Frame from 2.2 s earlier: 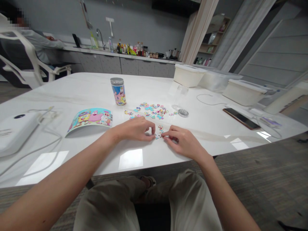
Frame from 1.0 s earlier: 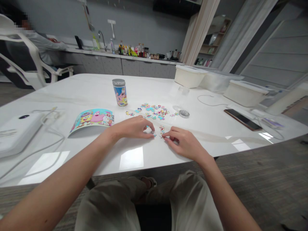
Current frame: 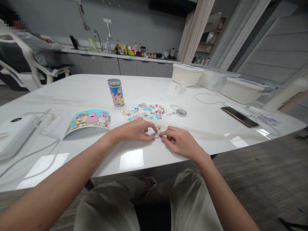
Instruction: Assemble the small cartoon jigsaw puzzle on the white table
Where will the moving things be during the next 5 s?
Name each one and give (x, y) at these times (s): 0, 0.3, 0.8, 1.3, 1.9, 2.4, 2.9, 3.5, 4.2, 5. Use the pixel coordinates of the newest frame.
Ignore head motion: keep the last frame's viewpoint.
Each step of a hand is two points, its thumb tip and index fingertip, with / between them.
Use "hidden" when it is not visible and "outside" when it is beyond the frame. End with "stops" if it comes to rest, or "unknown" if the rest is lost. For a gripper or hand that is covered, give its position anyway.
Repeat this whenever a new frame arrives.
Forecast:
left hand: (154, 138)/(157, 134) (154, 138)/(157, 135) (156, 140)/(157, 136) (157, 136)/(156, 135) (158, 135)/(156, 134) (155, 135)/(158, 136) (157, 136)/(156, 134) (156, 137)/(155, 133) (149, 121)/(146, 118) (134, 117)/(133, 116)
right hand: (163, 138)/(159, 138) (164, 139)/(160, 138) (164, 139)/(160, 138) (164, 139)/(159, 138) (164, 139)/(159, 139) (164, 139)/(159, 138) (163, 139)/(159, 139) (163, 139)/(159, 138) (164, 137)/(161, 134) (166, 128)/(161, 126)

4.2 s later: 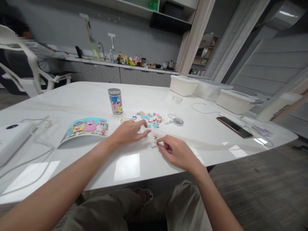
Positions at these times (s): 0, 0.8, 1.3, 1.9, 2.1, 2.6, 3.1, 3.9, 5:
left hand: (146, 130)/(144, 127) (132, 126)/(131, 124) (133, 125)/(132, 126) (136, 129)/(136, 128) (134, 128)/(135, 128) (132, 128)/(134, 128) (129, 125)/(133, 124) (130, 124)/(132, 122) (147, 132)/(144, 136)
right hand: (161, 147)/(158, 144) (163, 138)/(158, 135) (160, 106)/(155, 106) (141, 129)/(137, 129) (143, 128)/(139, 129) (140, 129)/(139, 128) (144, 128)/(143, 128) (147, 130)/(144, 130) (148, 131)/(149, 130)

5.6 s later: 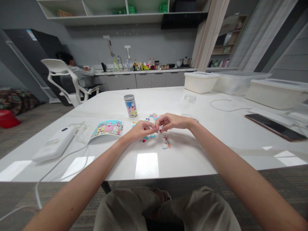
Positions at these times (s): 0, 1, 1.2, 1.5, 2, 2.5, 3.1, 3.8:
white and pink puzzle piece: (160, 128) (157, 128) (158, 129) (158, 132) (160, 136) stops
left hand: (159, 130)/(155, 134) (157, 130)/(153, 131) (157, 133)/(153, 134) (156, 135)/(154, 136) (157, 137)/(156, 136) (158, 138)/(159, 138) stops
right hand: (161, 132)/(158, 132) (159, 133)/(156, 128) (159, 131)/(158, 130) (161, 134)/(157, 134) (163, 135)/(160, 135) (163, 136)/(160, 137) stops

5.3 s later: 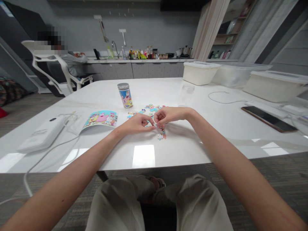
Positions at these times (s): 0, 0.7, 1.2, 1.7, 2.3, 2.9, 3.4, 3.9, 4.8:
white and pink puzzle piece: (156, 126) (157, 127) (157, 127) (156, 128) (158, 129) (159, 130) (159, 131) stops
left hand: (155, 129)/(154, 129) (155, 127)/(153, 129) (154, 127)/(153, 129) (156, 125)/(154, 129) (155, 127)/(154, 129) (156, 135)/(156, 133) (156, 139)/(159, 138) stops

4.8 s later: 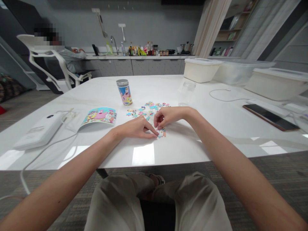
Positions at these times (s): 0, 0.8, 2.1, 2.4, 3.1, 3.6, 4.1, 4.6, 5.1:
blue and pink puzzle piece: hidden hidden (163, 111) (162, 115) (162, 119) (161, 119) (162, 121) stops
left hand: (155, 137)/(159, 136) (156, 136)/(159, 135) (140, 116)/(141, 116) (141, 116)/(142, 116) (141, 117)/(142, 117) (142, 117)/(142, 117) (142, 117)/(143, 117) (148, 122)/(150, 122) (156, 133)/(162, 131)
right hand: (159, 130)/(156, 130) (159, 103)/(164, 111) (166, 116)/(164, 115) (166, 115)/(162, 115) (165, 119)/(161, 120) (166, 119)/(158, 122) (164, 121)/(162, 121) (163, 121)/(162, 122) (163, 122)/(159, 122)

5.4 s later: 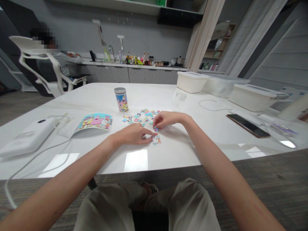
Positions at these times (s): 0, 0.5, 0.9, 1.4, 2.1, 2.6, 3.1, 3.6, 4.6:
pile of loose puzzle pieces: (146, 118) (146, 118) (146, 118) (146, 118) (146, 118) (146, 118) (139, 119) (141, 121) (150, 119)
left hand: (150, 139)/(156, 137) (151, 139)/(157, 136) (151, 138)/(154, 135) (152, 141)/(155, 135) (136, 117)/(135, 116) (128, 116)/(129, 113) (143, 125)/(145, 120) (144, 136)/(147, 122) (151, 127)/(155, 120)
right hand: (157, 129)/(154, 130) (157, 130)/(154, 129) (154, 124)/(156, 126) (166, 112)/(165, 116) (175, 118)/(177, 120) (159, 113)/(158, 114) (145, 116)/(142, 113) (151, 116)/(147, 113) (168, 141)/(162, 132)

